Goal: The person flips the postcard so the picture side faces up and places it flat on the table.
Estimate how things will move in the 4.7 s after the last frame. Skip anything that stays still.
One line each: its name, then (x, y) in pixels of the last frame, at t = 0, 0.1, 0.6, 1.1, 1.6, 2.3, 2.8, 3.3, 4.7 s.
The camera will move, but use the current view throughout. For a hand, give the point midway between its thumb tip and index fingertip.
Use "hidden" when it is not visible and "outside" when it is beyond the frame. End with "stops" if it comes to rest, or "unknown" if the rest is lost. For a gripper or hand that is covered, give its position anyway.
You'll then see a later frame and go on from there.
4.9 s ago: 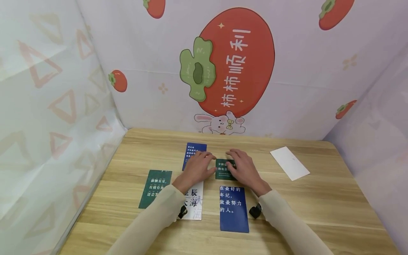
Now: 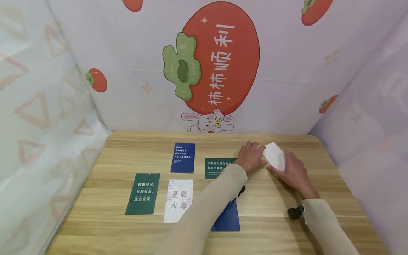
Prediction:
left hand: (267, 154) (267, 154) (267, 153) (268, 156) (267, 156) (265, 155) (264, 155) (262, 154) (260, 160)

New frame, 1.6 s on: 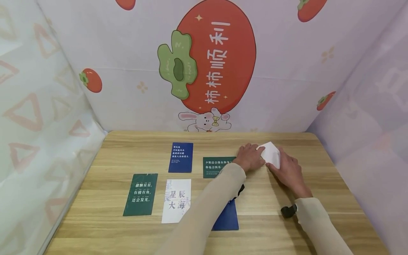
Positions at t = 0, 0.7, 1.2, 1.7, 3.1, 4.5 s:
left hand: (265, 154) (263, 153) (262, 153) (260, 152) (258, 159) (262, 158)
right hand: (275, 156) (276, 158) (273, 161) (274, 165) (277, 164) (288, 155)

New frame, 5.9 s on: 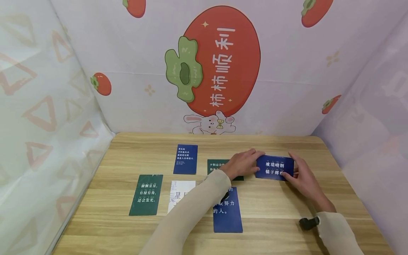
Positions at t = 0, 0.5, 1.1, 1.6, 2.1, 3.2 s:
blue postcard with white back: (275, 168) (275, 171) (274, 174) (274, 176) (273, 179) (273, 180)
left hand: (264, 162) (263, 164) (263, 169) (266, 176) (267, 181) (266, 180)
right hand: (288, 163) (284, 169) (282, 174) (280, 177) (280, 180) (284, 174)

